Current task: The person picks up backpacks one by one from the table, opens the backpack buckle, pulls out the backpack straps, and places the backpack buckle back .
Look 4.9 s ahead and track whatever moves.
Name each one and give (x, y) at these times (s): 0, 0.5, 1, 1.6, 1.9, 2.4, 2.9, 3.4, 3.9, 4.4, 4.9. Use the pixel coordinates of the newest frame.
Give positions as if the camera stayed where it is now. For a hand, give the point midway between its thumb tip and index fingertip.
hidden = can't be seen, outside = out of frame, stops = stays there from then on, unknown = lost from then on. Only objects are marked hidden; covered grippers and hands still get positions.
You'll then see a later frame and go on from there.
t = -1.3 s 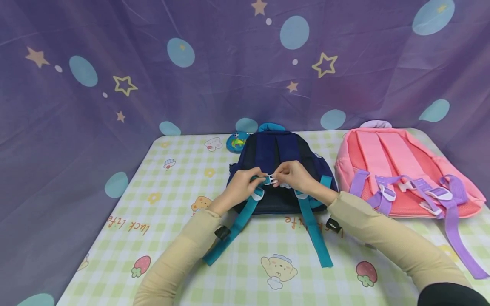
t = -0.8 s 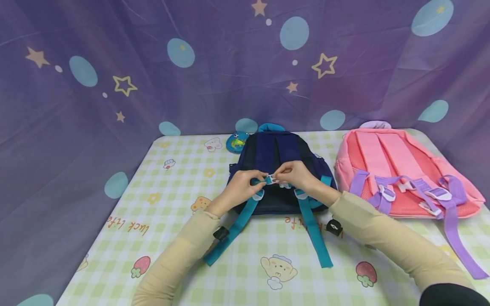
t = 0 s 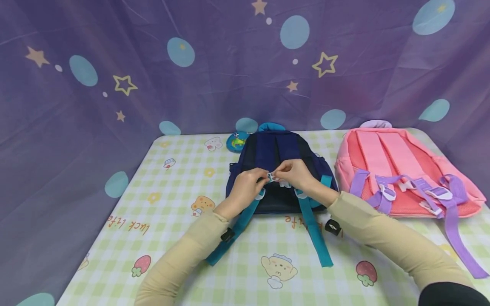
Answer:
white plastic buckle: (272, 177) (272, 179) (276, 179) (277, 181) (277, 180) (277, 180) (278, 181) (279, 184) (281, 189) (284, 190) (286, 191)
teal chest strap: (268, 179) (269, 180) (268, 180) (269, 182) (270, 181) (268, 182) (270, 183) (271, 181) (273, 182) (276, 185) (278, 189)
left hand: (263, 179) (262, 179) (259, 179) (260, 182) (261, 180) (261, 176) (266, 179) (264, 177) (263, 176) (269, 182) (273, 190)
right hand: (269, 175) (270, 176) (273, 176) (275, 179) (275, 179) (276, 177) (276, 178) (276, 181) (279, 187) (282, 188) (283, 189)

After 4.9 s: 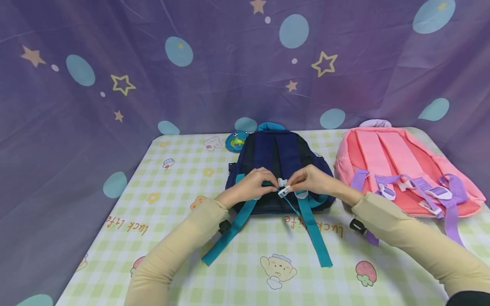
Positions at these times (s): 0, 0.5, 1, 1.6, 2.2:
left hand: (272, 190) (271, 187) (269, 181) (265, 180) (264, 188)

